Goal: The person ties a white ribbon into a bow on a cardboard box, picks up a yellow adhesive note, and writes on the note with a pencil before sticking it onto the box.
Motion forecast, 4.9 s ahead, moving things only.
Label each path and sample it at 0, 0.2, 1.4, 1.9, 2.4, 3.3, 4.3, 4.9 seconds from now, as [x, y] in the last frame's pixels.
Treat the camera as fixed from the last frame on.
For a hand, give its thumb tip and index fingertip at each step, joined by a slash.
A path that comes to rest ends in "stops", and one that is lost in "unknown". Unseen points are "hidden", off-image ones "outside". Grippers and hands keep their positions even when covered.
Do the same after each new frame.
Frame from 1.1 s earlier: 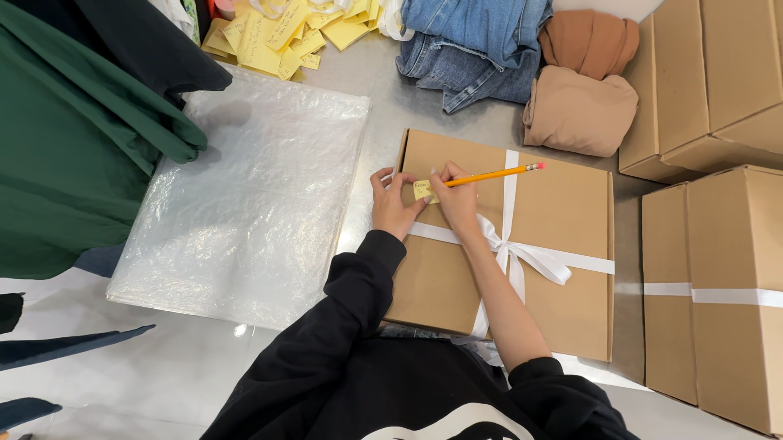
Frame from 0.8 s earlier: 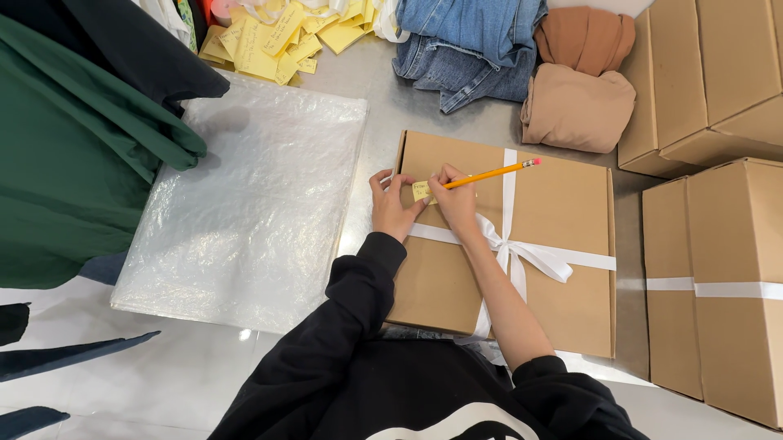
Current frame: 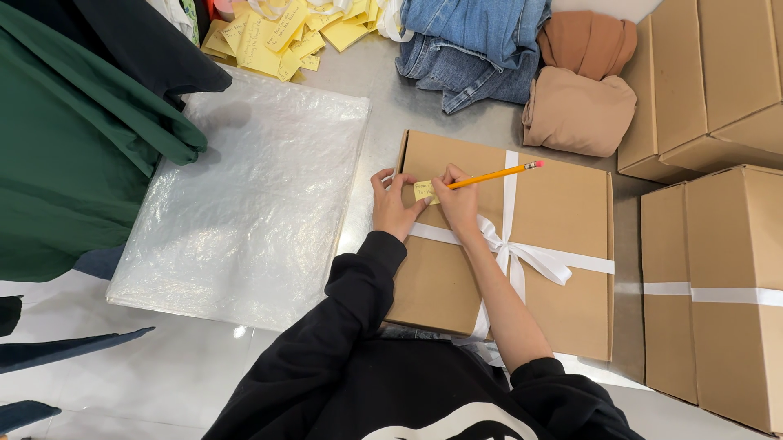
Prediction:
orange pencil with pink eraser: [489, 176] [491, 178] [495, 180] [498, 179] [503, 179] [507, 181] [502, 181] [521, 177]
right hand: [438, 180]/[445, 190] [439, 178]/[446, 189] [446, 181]/[452, 190] [446, 182]/[451, 191] [448, 179]/[455, 189] [454, 177]/[459, 190] [456, 180]/[460, 190] [463, 177]/[470, 187]

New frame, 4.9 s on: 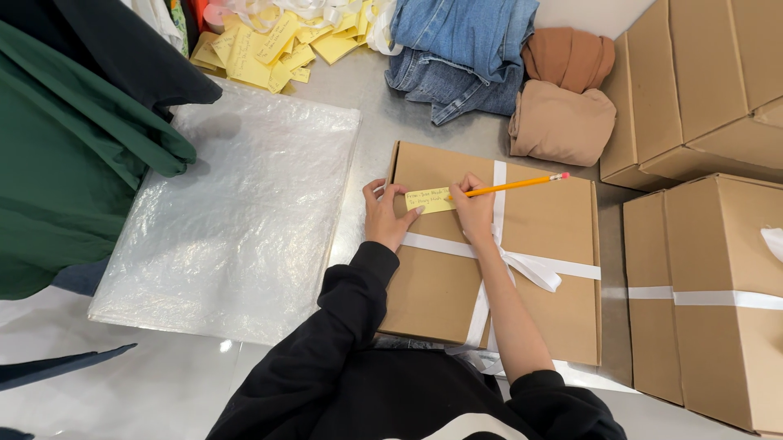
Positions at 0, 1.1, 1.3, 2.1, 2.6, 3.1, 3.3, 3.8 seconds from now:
orange pencil with pink eraser: [510, 186] [508, 190] [502, 190] [508, 190] [509, 190] [505, 189] [529, 201] [497, 213]
yellow sticky note: [429, 200] [430, 199] [430, 198] [430, 198] [431, 198] [430, 200] [436, 199] [440, 188]
right hand: [454, 186]/[461, 196] [457, 185]/[463, 197] [456, 185]/[462, 197] [460, 187]/[465, 198] [462, 188]/[466, 198] [462, 188]/[467, 199] [475, 182]/[480, 193] [490, 175]/[491, 155]

